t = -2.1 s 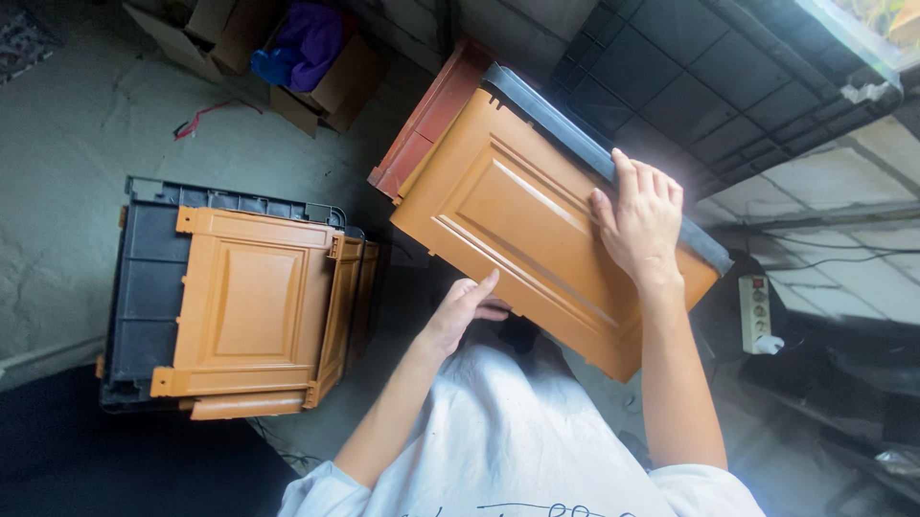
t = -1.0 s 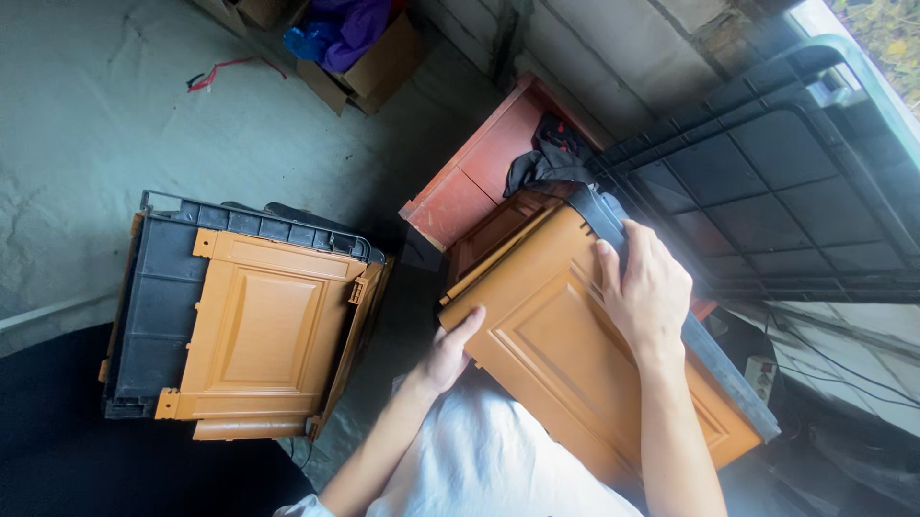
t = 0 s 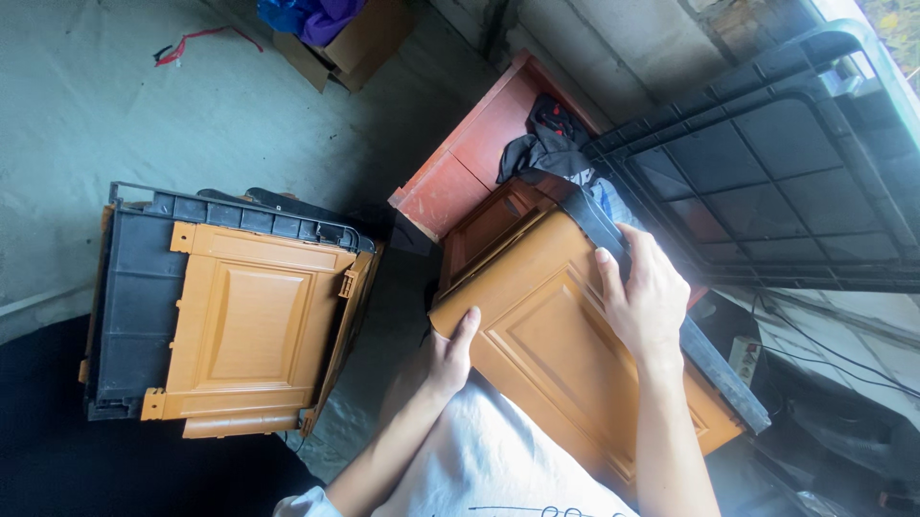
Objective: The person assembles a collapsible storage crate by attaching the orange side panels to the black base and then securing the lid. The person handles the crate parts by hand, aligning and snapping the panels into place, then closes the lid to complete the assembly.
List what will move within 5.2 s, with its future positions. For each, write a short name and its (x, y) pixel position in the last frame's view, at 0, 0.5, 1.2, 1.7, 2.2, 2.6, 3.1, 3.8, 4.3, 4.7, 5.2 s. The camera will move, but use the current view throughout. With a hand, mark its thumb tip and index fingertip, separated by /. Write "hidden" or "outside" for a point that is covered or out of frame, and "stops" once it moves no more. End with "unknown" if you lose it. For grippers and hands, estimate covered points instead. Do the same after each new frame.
orange crate panel assembly with black rim: (582, 319) (587, 327) (622, 374) (625, 390) (630, 398) (636, 412) (632, 405) (639, 399) (641, 401) (639, 397) (648, 411)
left hand: (471, 315)/(480, 303) (465, 313)/(474, 303) (469, 314)/(481, 296) (489, 347)/(515, 320) (561, 425)/(565, 402) (572, 432)/(576, 407) (570, 432)/(574, 417) (577, 425)/(583, 406) (586, 430)/(592, 415) (581, 422)/(589, 413) (605, 477)/(612, 450)
right hand: (600, 251)/(619, 227) (604, 256)/(619, 229) (732, 455)/(803, 470) (675, 511)/(668, 492) outside outside outside outside outside outside outside

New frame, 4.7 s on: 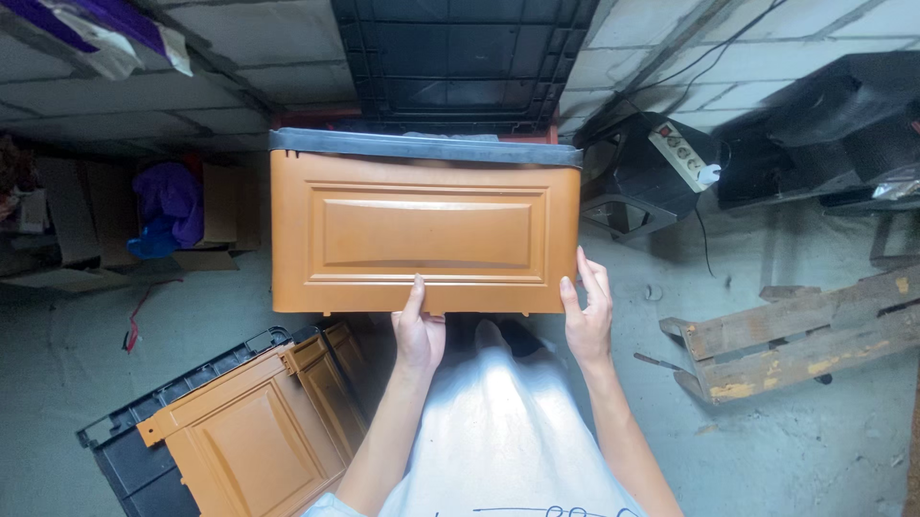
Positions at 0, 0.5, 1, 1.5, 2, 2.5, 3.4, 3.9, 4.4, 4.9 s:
orange crate panel assembly with black rim: (425, 224) (416, 225) (407, 230) (386, 233) (384, 246) (390, 257) (398, 259) (392, 257) stops
left hand: (415, 281)/(420, 270) (453, 298)/(448, 276) (492, 291)/(487, 279) (469, 305)/(429, 288) (456, 315)/(423, 297) (448, 336)/(412, 318) (472, 332)/(442, 317) (472, 326)/(444, 313) (474, 326)/(443, 312) (469, 333)/(437, 318)
right hand: (565, 277)/(577, 246) (582, 274)/(575, 240) (597, 218)/(582, 194) (558, 214)/(557, 163) (534, 199)/(521, 168) (544, 187)/(527, 163) (553, 191)/(528, 171) (550, 195)/(524, 174) stops

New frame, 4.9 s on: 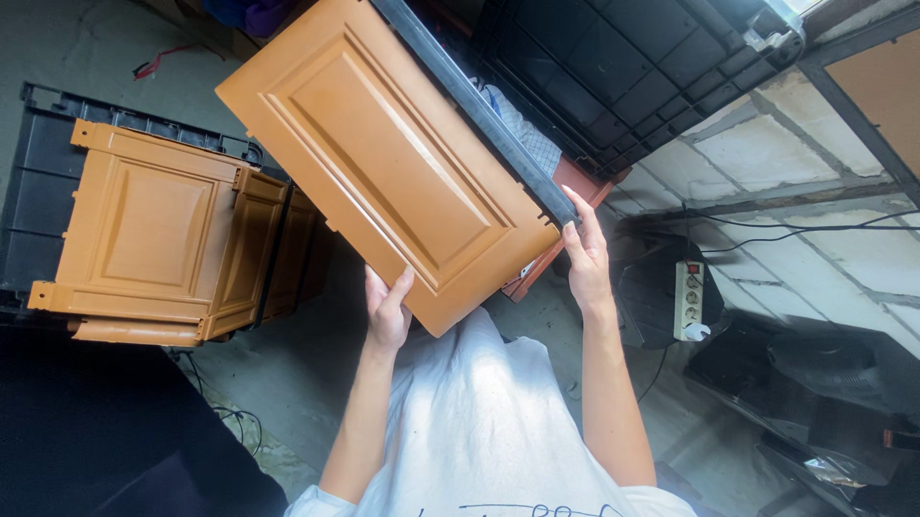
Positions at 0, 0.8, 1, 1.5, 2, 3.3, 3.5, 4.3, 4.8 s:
orange crate panel assembly with black rim: (397, 155) (401, 148) (401, 148) (407, 152) (408, 154) (441, 136) (437, 126) (432, 103) (424, 87)
left hand: (406, 273)/(392, 241) (415, 266)/(401, 235) (416, 266)/(401, 236) (421, 265)/(408, 235) (425, 265)/(413, 236) (274, 118)/(274, 113) (291, 68)/(282, 49) (329, 38)/(323, 21) (325, 39)/(320, 14)
right hand: (566, 224)/(564, 192) (567, 223)/(565, 191) (568, 224)/(565, 190) (571, 222)/(562, 191) (567, 221)/(565, 191) (535, 164)/(575, 129) (533, 166)/(573, 128) (411, 4)/outside outside

